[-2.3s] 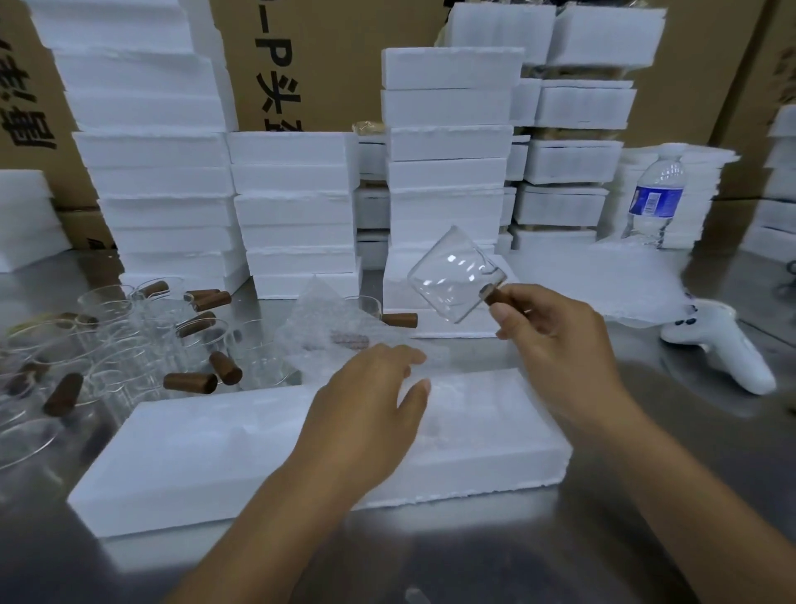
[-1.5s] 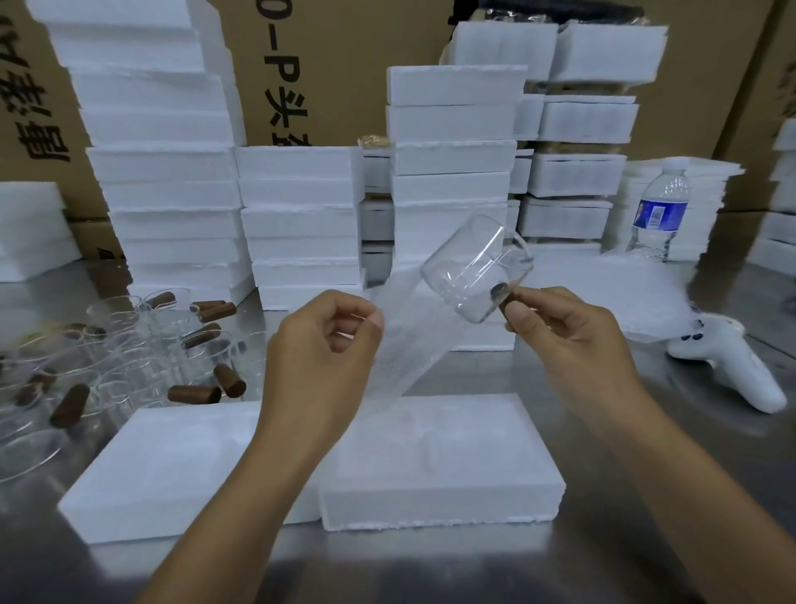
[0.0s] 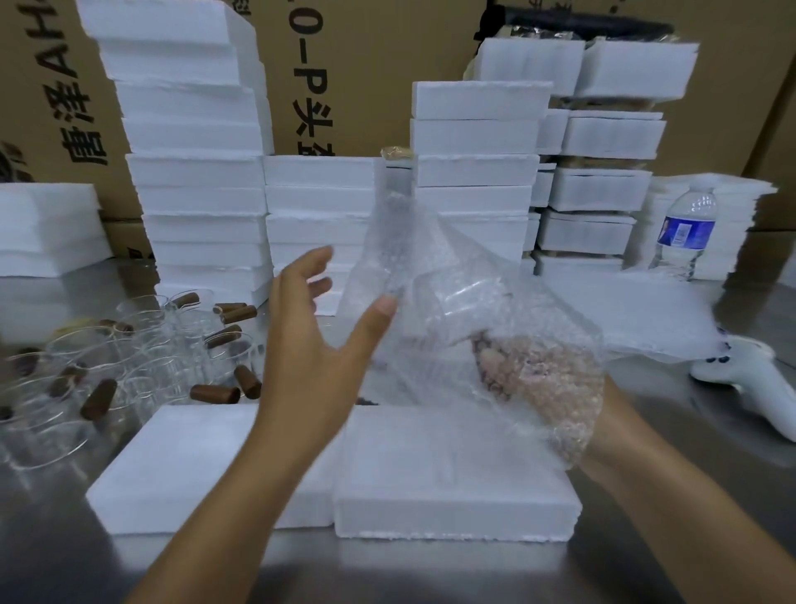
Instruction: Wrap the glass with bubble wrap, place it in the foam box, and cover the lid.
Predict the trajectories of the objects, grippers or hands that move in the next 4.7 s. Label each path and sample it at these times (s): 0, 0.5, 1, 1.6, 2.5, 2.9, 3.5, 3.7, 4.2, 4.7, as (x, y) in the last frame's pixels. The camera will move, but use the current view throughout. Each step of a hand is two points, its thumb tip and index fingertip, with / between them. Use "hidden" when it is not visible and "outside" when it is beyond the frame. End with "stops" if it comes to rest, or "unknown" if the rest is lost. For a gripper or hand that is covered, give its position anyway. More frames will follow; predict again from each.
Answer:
glass cup with wooden handle: (460, 299) (436, 322) (394, 347) (370, 337) (456, 373) (448, 367) (447, 380) (458, 390) (453, 391) (435, 382)
bubble wrap sheet: (466, 324) (494, 367) (456, 340) (429, 298) (494, 320) (446, 329) (451, 347) (465, 358) (462, 374) (435, 377)
left hand: (401, 283)/(345, 243) (432, 324)/(421, 299) (375, 312)/(423, 315) (345, 307)/(382, 293) (488, 421)/(450, 334) (498, 410)/(451, 322) (498, 411)/(469, 354) (506, 422)/(465, 355) (500, 423)/(477, 357) (496, 415)/(457, 320)

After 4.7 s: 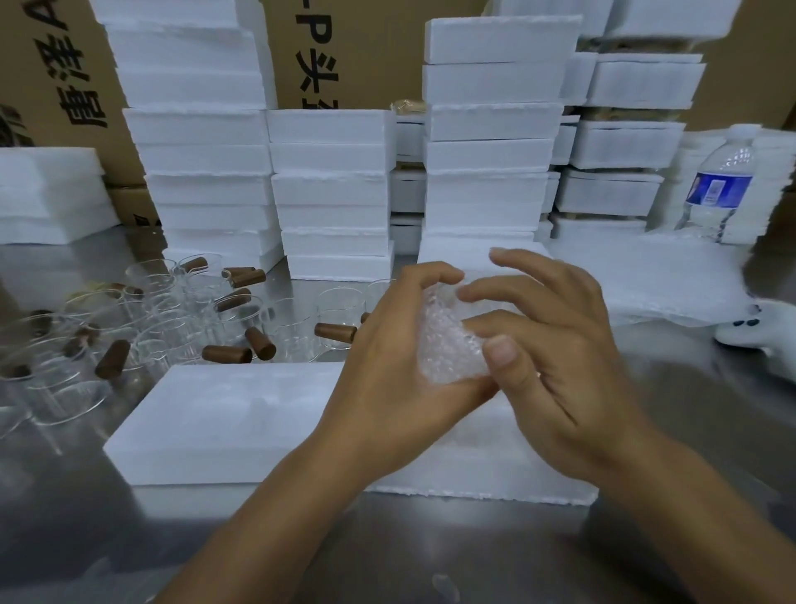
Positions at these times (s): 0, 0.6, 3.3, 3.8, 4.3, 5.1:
glass cup with wooden handle: (453, 339) (435, 324) (435, 396) hidden hidden hidden
bubble wrap sheet: (453, 334) (451, 321) (440, 391) hidden hidden hidden
white foam box base: (479, 448) (479, 448) (479, 448) (479, 448) (479, 448) (479, 473)
white foam box lid: (230, 423) (230, 423) (425, 222) (483, 359) (480, 372) (481, 391)
left hand: (518, 371)/(477, 271) (475, 349)/(430, 292) unknown
right hand: (489, 309)/(444, 334) (524, 276)/(504, 261) (567, 284)/(549, 300) (567, 313)/(544, 322) (554, 328)/(522, 339) (554, 356)/(525, 356)

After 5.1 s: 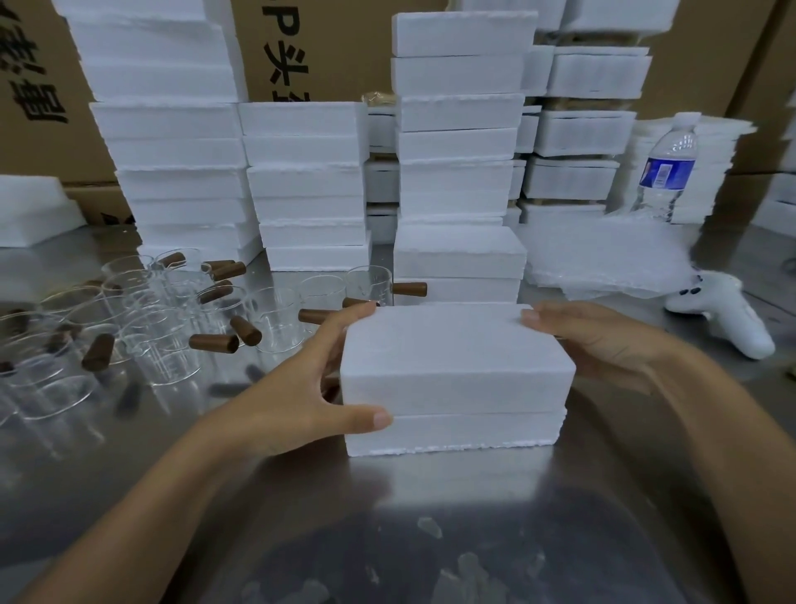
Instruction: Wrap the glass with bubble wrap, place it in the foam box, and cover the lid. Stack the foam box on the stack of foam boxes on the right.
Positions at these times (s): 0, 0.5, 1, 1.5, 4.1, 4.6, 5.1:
white foam box base: (455, 426) (454, 424) (424, 378) (465, 211) hidden hidden hidden
white foam box lid: (455, 356) (459, 354) (427, 317) (484, 154) hidden hidden hidden
left hand: (392, 421)/(379, 301) (389, 434)/(372, 307) (377, 407)/(335, 276) (404, 412)/(316, 274) unknown
right hand: (518, 323)/(495, 328) (524, 300)/(490, 317) (516, 292)/(465, 297) (542, 145)/(529, 170) unknown

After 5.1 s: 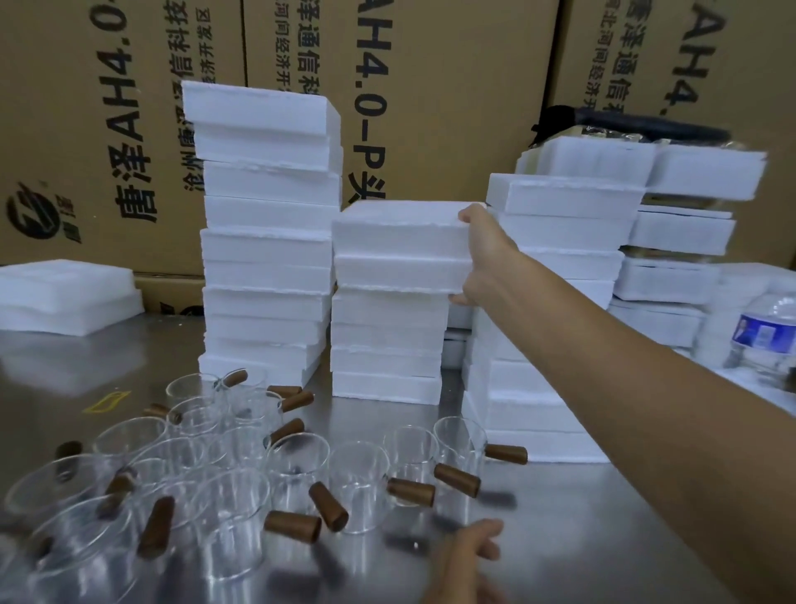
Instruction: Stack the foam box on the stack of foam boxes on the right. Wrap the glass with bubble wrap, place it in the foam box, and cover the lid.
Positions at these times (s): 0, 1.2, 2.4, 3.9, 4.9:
white foam box lid: hidden (618, 536) (386, 508) (387, 595) (387, 595)
glass cup with wooden handle: (459, 448) (459, 448) (459, 448) (459, 448) (501, 430)

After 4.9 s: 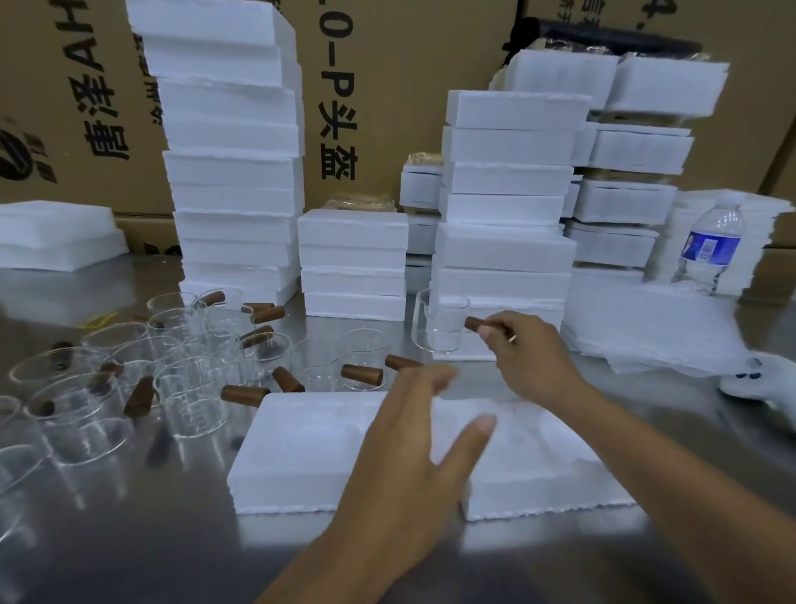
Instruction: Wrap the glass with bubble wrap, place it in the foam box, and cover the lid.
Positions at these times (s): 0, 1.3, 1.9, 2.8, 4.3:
glass cup with wooden handle: (440, 321) (403, 331) (370, 307) (434, 349) (555, 306)
bubble wrap sheet: hidden (651, 318) (569, 235) (441, 459) (504, 360)
left hand: (505, 418)/(478, 374) (371, 324)/(408, 324) (332, 296)/(381, 300) (433, 344)/(434, 320) (475, 348)/(478, 352)
right hand: (483, 320)/(475, 330) (626, 347)/(626, 335) (572, 263)/(569, 279) (486, 375)/(468, 365) (585, 328)/(576, 331)

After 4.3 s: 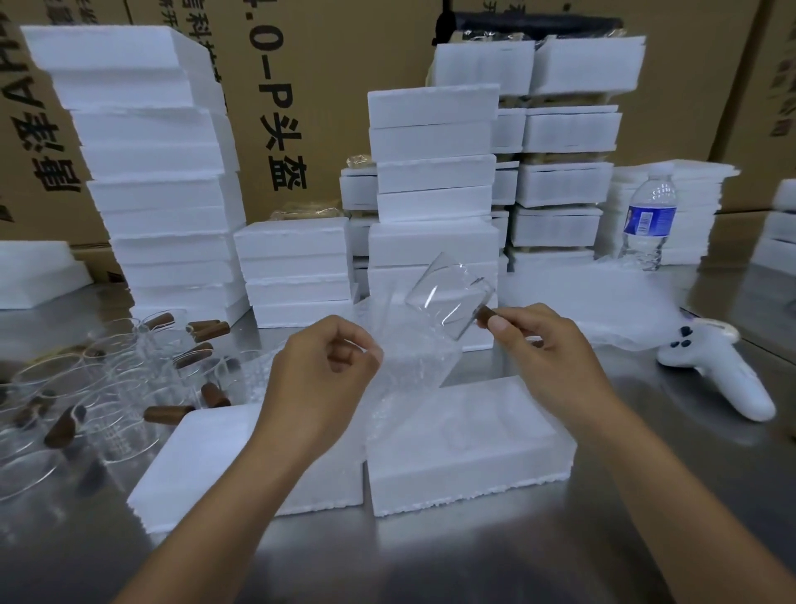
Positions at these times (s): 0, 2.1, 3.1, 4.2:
glass cup with wooden handle: (449, 296) (389, 324) (358, 363) (360, 357)
bubble wrap sheet: (404, 355) (439, 348) (410, 316) (390, 293)
left hand: (377, 346)/(375, 350) (422, 316)/(383, 280) (349, 332)/(394, 318) (398, 384)/(351, 306)
right hand: (486, 315)/(473, 319) (425, 362)/(409, 359) (520, 272)/(509, 275) (425, 339)/(416, 345)

